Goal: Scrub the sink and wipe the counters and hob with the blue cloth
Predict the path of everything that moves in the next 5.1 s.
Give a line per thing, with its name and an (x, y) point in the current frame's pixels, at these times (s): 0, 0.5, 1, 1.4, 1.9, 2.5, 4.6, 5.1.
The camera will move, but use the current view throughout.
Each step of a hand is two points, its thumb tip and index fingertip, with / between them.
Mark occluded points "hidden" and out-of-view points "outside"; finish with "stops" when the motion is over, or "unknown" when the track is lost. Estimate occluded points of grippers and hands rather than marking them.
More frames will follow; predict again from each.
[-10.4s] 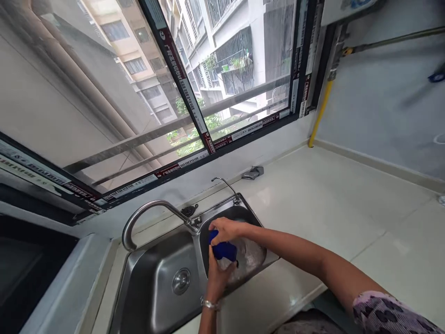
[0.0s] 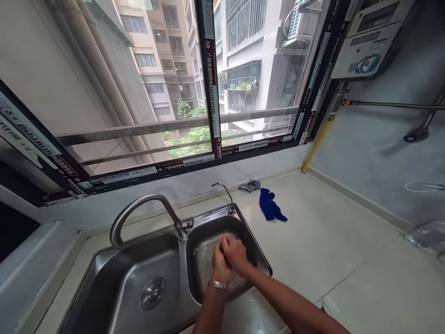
steel wool scourer: (222, 247) (227, 243) (228, 239) (235, 239) (240, 235) (258, 229) hidden hidden
right hand: (223, 238)/(221, 242) (224, 232)/(223, 242) (232, 229)/(229, 230) (237, 236)/(232, 232) (246, 231)/(242, 229) (262, 234)/(262, 230) unknown

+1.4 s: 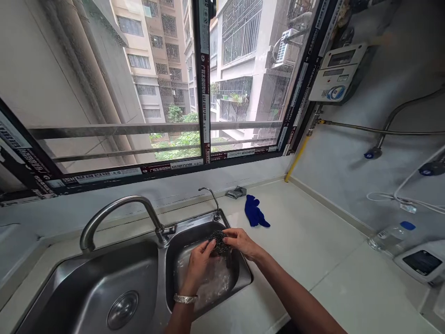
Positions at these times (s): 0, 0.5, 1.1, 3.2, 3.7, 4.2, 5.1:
steel wool scourer: (220, 244) (225, 239) (243, 233) hidden hidden hidden hidden
right hand: (222, 240)/(217, 236) (231, 235)/(227, 234) (246, 238)/(246, 235) unknown

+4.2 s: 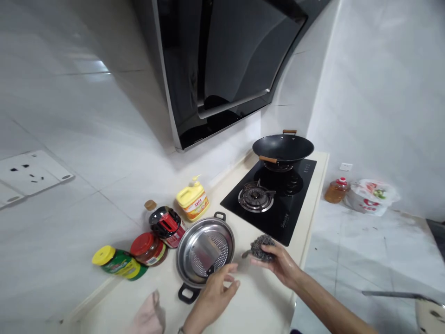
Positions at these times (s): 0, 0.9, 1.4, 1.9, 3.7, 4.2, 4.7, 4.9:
steel wool scourer: (263, 248) (213, 176) (205, 178) (205, 177) outside hidden hidden hidden
left hand: (238, 279)/(239, 266) (189, 172)/(192, 182) unknown
right hand: (263, 244)/(260, 241) (211, 177)/(213, 174) (204, 177)/(204, 177) (202, 176)/(203, 176) outside unknown

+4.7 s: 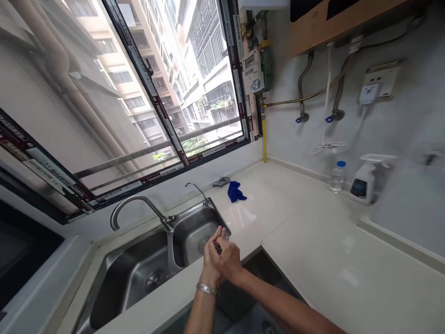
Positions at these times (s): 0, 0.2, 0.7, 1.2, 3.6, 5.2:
left hand: (218, 235)/(220, 229) (210, 218)/(215, 214) unknown
right hand: (213, 234)/(214, 237) (208, 216)/(209, 221) (193, 215)/(194, 216) (185, 213)/(188, 217) (184, 227)/(183, 233) (178, 224)/(179, 230)

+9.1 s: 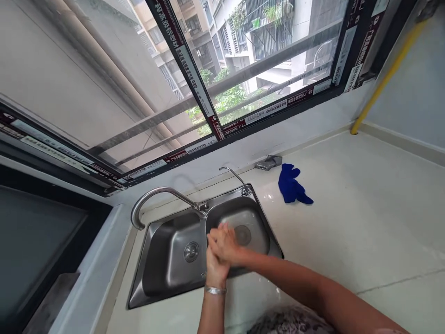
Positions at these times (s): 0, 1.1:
left hand: (216, 237)/(222, 226) (190, 243)/(212, 224)
right hand: (210, 237)/(212, 243) (217, 221)/(219, 231)

